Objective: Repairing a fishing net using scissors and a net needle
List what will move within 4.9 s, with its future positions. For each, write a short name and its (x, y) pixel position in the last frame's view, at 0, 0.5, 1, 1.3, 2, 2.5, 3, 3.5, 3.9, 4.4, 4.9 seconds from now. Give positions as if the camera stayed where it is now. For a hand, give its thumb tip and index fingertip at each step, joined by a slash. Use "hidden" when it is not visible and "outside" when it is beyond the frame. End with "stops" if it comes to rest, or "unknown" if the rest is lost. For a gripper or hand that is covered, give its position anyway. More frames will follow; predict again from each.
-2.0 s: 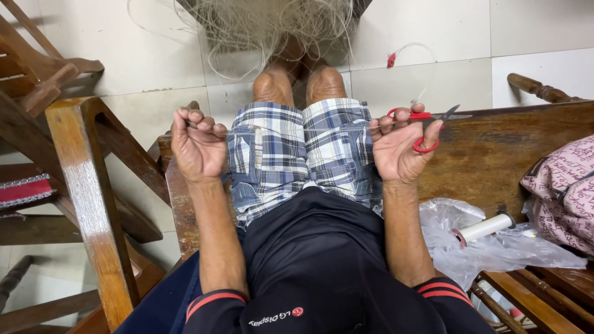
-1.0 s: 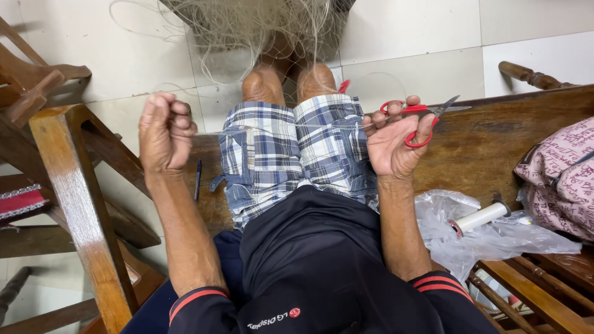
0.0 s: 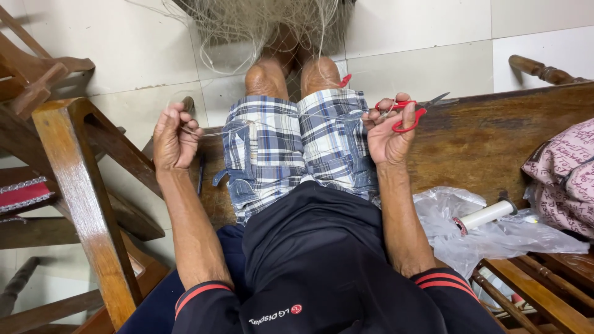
red-handled scissors: (417, 109) (414, 116) (405, 126) (407, 128) (410, 120) (416, 113) (428, 107) (428, 103) (396, 101) (347, 103) (349, 118)
tangled nylon fishing net: (267, 22) (266, 23) (265, 19) (258, 20) (258, 22) (254, 23) (250, 25) (248, 28) (247, 31) (230, 23) (239, 29)
small red ribbon tie: (345, 81) (342, 89) (324, 99) (333, 97) (325, 95) (316, 97) (319, 93) (298, 100) (272, 102) (206, 120) (182, 119)
left hand: (174, 110)/(180, 105) (173, 111)/(175, 100) (291, 133)/(303, 130) (290, 103)/(304, 102) (211, 115)/(218, 101) (198, 126)/(200, 110) (198, 133)/(193, 113) (184, 131)/(188, 110) (181, 140)/(179, 117) (120, 174)/(108, 151) (154, 177)/(150, 158)
right hand: (413, 103)/(400, 94) (410, 112)/(397, 101) (408, 125)/(388, 108) (412, 130)/(389, 112) (415, 116)/(395, 101) (424, 109)/(403, 95) (440, 102)/(417, 89) (438, 98)/(415, 91) (407, 96)/(380, 85) (349, 98)/(328, 92) (348, 111)/(333, 110)

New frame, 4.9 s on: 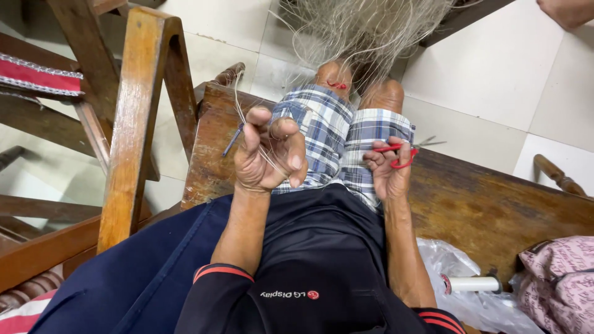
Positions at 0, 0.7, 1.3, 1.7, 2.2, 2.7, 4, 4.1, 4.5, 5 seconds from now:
red-handled scissors: (407, 150) (367, 177) (368, 159) (366, 154) (366, 154) (365, 153) (360, 154) (360, 154) (364, 154) (393, 155)
left hand: (247, 128)/(262, 110) (261, 135)/(279, 123) (247, 125)/(263, 113) (256, 128)/(272, 119) (263, 132)/(279, 123) (265, 133)/(281, 125) (267, 135)/(283, 129) (266, 134)/(283, 129) (261, 133)/(277, 126) (261, 131)/(278, 124)
right hand: (408, 144)/(393, 137) (347, 181)/(368, 161) (373, 156)/(380, 144) (359, 156)/(375, 141) (358, 153)/(374, 140) (358, 152)/(369, 140) (346, 150)/(363, 141) (347, 151)/(362, 142) (343, 155)/(364, 145) (358, 162)/(377, 140)

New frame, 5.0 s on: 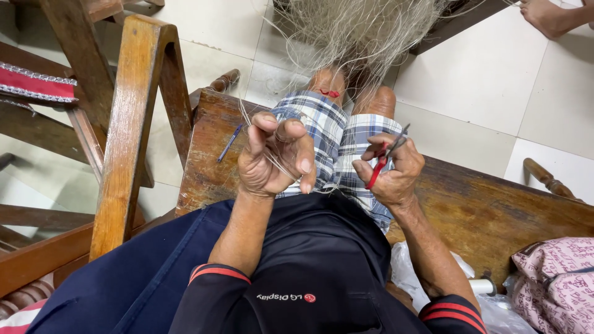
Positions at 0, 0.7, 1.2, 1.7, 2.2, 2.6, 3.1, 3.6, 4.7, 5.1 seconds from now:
red-handled scissors: (384, 156) (375, 177) (364, 169) (359, 157) (359, 155) (358, 154) (361, 152) (361, 153) (363, 185) (355, 155)
tangled nylon fishing net: (360, 32) (357, 30) (354, 32) (357, 34) (358, 33) (357, 32) (359, 32) (359, 32) (366, 28) (373, 24)
left hand: (253, 132)/(269, 124) (260, 125)/(280, 118) (260, 126)/(283, 118) (262, 125)/(285, 118) (265, 125)/(287, 120) (265, 127)/(288, 122) (266, 130)/(289, 126) (266, 129)/(290, 126) (219, 119)/(232, 111) (191, 139)/(201, 134)
right hand: (350, 163)/(368, 142) (337, 194)/(349, 171) (339, 169)/(360, 153) (348, 160)/(366, 147) (349, 156)/(366, 143) (358, 154)/(368, 143) (353, 153)/(366, 142) (351, 154)/(369, 145) (350, 187)/(343, 176) (364, 147)/(349, 143)

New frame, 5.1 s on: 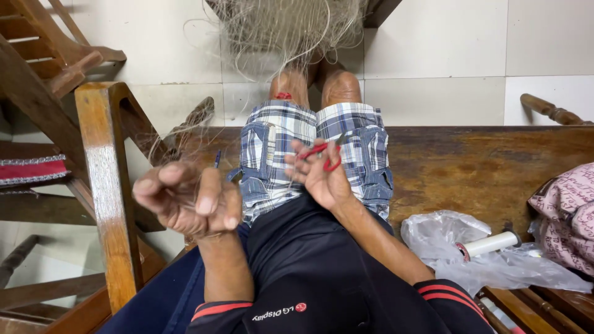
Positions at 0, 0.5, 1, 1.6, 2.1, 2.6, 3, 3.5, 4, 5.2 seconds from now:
red-handled scissors: (327, 151) (434, 118) (377, 158) (349, 166) (346, 156) (360, 101) (439, 115) (452, 143) (472, 161) (480, 159)
tangled nylon fishing net: (288, 28) (299, 21) (298, 26) (297, 26) (302, 28) (301, 31) (300, 34) (288, 44) (286, 47) (282, 51)
small red ribbon tie: (283, 96) (412, 101) (369, 129) (344, 136) (270, 151) (287, 183) (263, 130) (276, 141) (306, 147) (299, 143)
left hand: (140, 192)/(138, 188) (48, 160)/(45, 143) (232, 144)/(248, 141) (293, 150)/(332, 144) (176, 159)/(186, 133) (171, 176)/(181, 153) (143, 135)/(148, 109) (165, 145)/(196, 105) (245, 151)/(294, 108) (270, 162)/(292, 149)
right hand: (333, 141)/(318, 141) (450, 118)/(429, 107) (351, 166)/(361, 140) (310, 173)/(314, 155) (329, 163)/(333, 145) (370, 99)/(340, 88) (454, 116)/(427, 95) (463, 148)/(429, 127) (496, 195)/(442, 155) (501, 185)/(453, 139)

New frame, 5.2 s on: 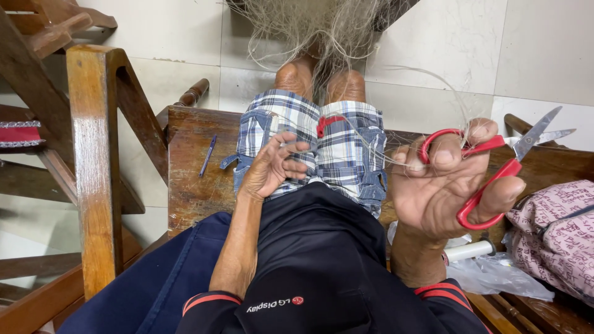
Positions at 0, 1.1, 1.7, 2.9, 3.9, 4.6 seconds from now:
red-handled scissors: (501, 158) (512, 158) (459, 139) (396, 164) (387, 162) (328, 171)
tangled nylon fishing net: (314, 28) (312, 26) (311, 31) (313, 37) (310, 32) (309, 45)
small red ribbon tie: (328, 123) (319, 123) (329, 150) (337, 156) (340, 145) (319, 142)
left hand: (273, 148)/(294, 138) (300, 124)/(320, 113) (319, 133)/(333, 130) (331, 145)/(335, 133) (328, 158)/(339, 169) (325, 150)/(329, 156)
right hand: (518, 185)/(477, 136) (533, 175)/(494, 128) (450, 132)/(444, 123) (350, 156)/(375, 146) (345, 150)/(366, 139) (319, 155)/(326, 146)

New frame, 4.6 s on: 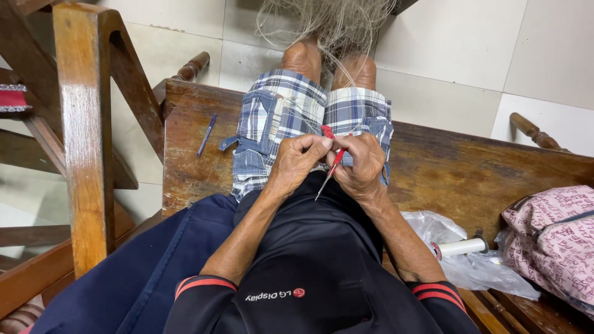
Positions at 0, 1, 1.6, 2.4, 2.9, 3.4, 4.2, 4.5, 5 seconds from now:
red-handled scissors: (335, 164) (348, 179) (344, 184) (341, 184) (334, 182) (331, 181) (328, 181) (328, 180) (330, 185)
small red ribbon tie: (328, 133) (313, 131) (312, 137) (317, 146) (316, 145) (315, 147) (312, 150) (310, 152) (312, 156)
left hand: (334, 141)/(336, 148) (312, 139)/(316, 150) (304, 142)/(310, 163) (313, 155)/(313, 169) (312, 154)/(312, 168) (311, 155)/(311, 169) (310, 159)/(309, 174) (309, 160)/(307, 175) (311, 165)/(307, 180)
right hand: (327, 146)/(336, 137) (341, 207)/(343, 185) (343, 212)/(339, 194) (342, 213)/(338, 195) (333, 212)/(330, 193) (329, 209)/(327, 190) (326, 212)/(325, 189) (325, 210)/(326, 188) (328, 219)/(325, 191)

